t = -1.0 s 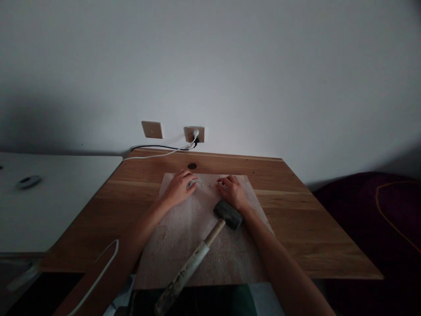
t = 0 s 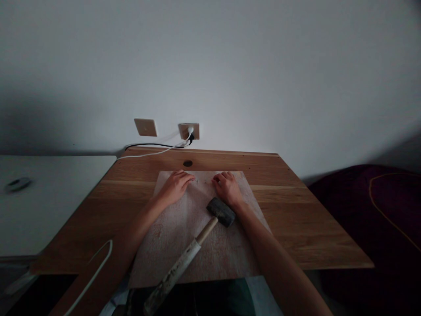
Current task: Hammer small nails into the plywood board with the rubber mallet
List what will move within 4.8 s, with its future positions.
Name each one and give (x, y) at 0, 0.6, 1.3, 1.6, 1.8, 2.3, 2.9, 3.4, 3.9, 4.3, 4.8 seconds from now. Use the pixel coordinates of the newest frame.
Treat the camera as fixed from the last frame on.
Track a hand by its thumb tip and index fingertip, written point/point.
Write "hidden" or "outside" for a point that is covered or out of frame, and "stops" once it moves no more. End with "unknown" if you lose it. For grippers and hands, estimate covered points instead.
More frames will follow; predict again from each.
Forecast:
left hand: (191, 181)/(196, 181) (192, 181)/(193, 182) (192, 182)/(195, 180) (191, 181)/(195, 181) (194, 182)/(193, 182) (197, 188)/(202, 181) (199, 183)/(201, 184) stops
right hand: (214, 180)/(213, 181) (215, 181)/(210, 180) (207, 185)/(203, 180) stops

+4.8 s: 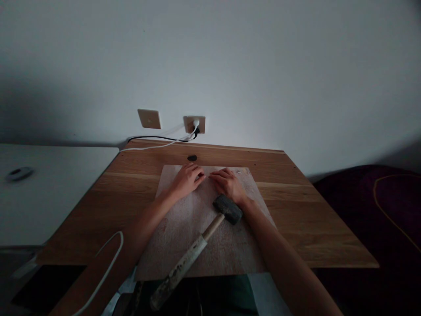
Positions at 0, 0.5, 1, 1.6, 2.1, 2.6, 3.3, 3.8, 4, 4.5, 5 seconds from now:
left hand: (205, 176)/(203, 178) (204, 176)/(203, 178) (203, 175)/(203, 178) (202, 174)/(202, 177) (202, 174)/(203, 177) (204, 179)/(211, 175) stops

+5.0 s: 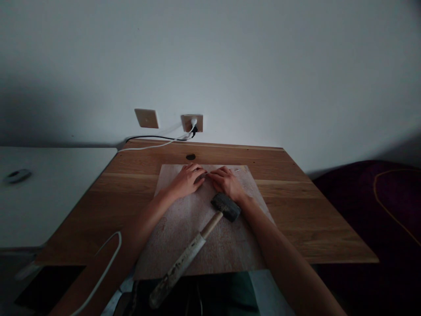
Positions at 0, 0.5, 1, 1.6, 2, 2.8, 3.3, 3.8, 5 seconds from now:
bunch of small metal nails: (204, 177) (204, 177) (202, 178) (202, 178) (202, 178) (217, 178) (217, 179) (213, 182) (196, 186)
left hand: (203, 178)/(208, 174) (204, 178)/(209, 172) (200, 172)/(204, 169) (190, 166)/(193, 166) (195, 172)/(198, 172) (217, 185)/(222, 175) (216, 184)/(222, 184) (213, 184)/(220, 183) (194, 194)/(198, 174)
right hand: (212, 181)/(204, 176) (214, 179)/(205, 173) (232, 169)/(224, 163) (227, 175)/(218, 169) (229, 174)/(222, 169) (233, 172)/(226, 168) (231, 173)/(224, 169) stops

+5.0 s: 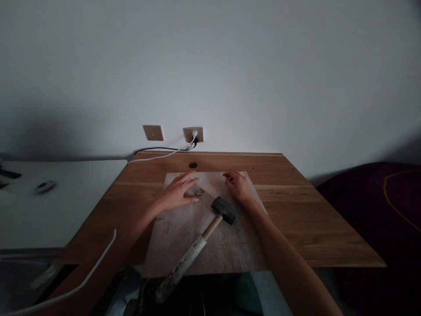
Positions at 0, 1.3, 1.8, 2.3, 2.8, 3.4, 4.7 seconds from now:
bunch of small metal nails: (198, 191) (196, 199) (196, 198) (199, 198) (201, 197) (201, 199) (119, 208)
left hand: (197, 199)/(200, 181) (192, 203)/(202, 197) (197, 203)/(199, 196) (204, 206)/(199, 194) (201, 202)/(201, 198) (201, 202)/(206, 198) (203, 212)/(202, 208)

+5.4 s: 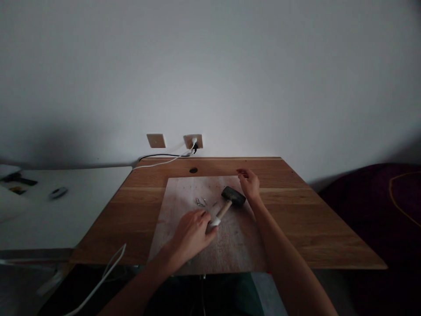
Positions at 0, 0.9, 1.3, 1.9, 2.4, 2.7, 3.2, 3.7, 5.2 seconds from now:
rubber mallet with black head and white handle: (216, 219) (129, 220) (129, 220) (129, 220) (129, 220) (129, 220) (129, 220) (129, 220) (195, 205)
plywood board: (208, 218) (203, 217) (167, 216) (149, 212) (151, 210) (150, 210) (155, 213) (198, 216) (209, 216)
left hand: (215, 229)/(211, 228) (175, 268)/(170, 238) (141, 262)/(131, 235) (106, 244)/(110, 228) (93, 237)/(104, 222) (95, 238)/(108, 225) (103, 242)/(116, 230) (159, 253)/(163, 230) (197, 215)/(202, 203)
right hand: (239, 173)/(236, 171) (247, 203)/(241, 194) (214, 200)/(211, 187) (196, 197)/(196, 183) (189, 197)/(189, 183) (188, 197)/(187, 184) (195, 199)/(194, 186) (241, 201)/(235, 193) (252, 204)/(247, 198)

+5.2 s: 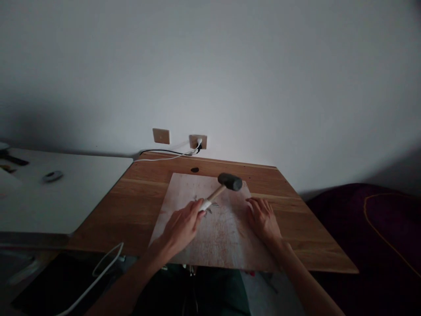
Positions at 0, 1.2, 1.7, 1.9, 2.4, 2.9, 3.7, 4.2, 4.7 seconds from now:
rubber mallet with black head and white handle: (207, 202) (177, 183) (187, 184) (178, 184) (179, 184) (178, 185) (179, 183) stops
plywood board: (210, 215) (208, 216) (208, 216) (200, 212) stops
left hand: (199, 213)/(204, 202) (180, 194)/(178, 197) (182, 196)/(180, 199) (175, 195)/(172, 198) (174, 195)/(171, 197) (174, 197)/(171, 198) (175, 193)/(172, 195) stops
right hand: (249, 208)/(245, 202) (227, 181)/(228, 181) (232, 179)/(230, 178) (222, 176)/(220, 176) (223, 178)/(225, 176) (225, 182)/(225, 182) (224, 183)/(222, 182) stops

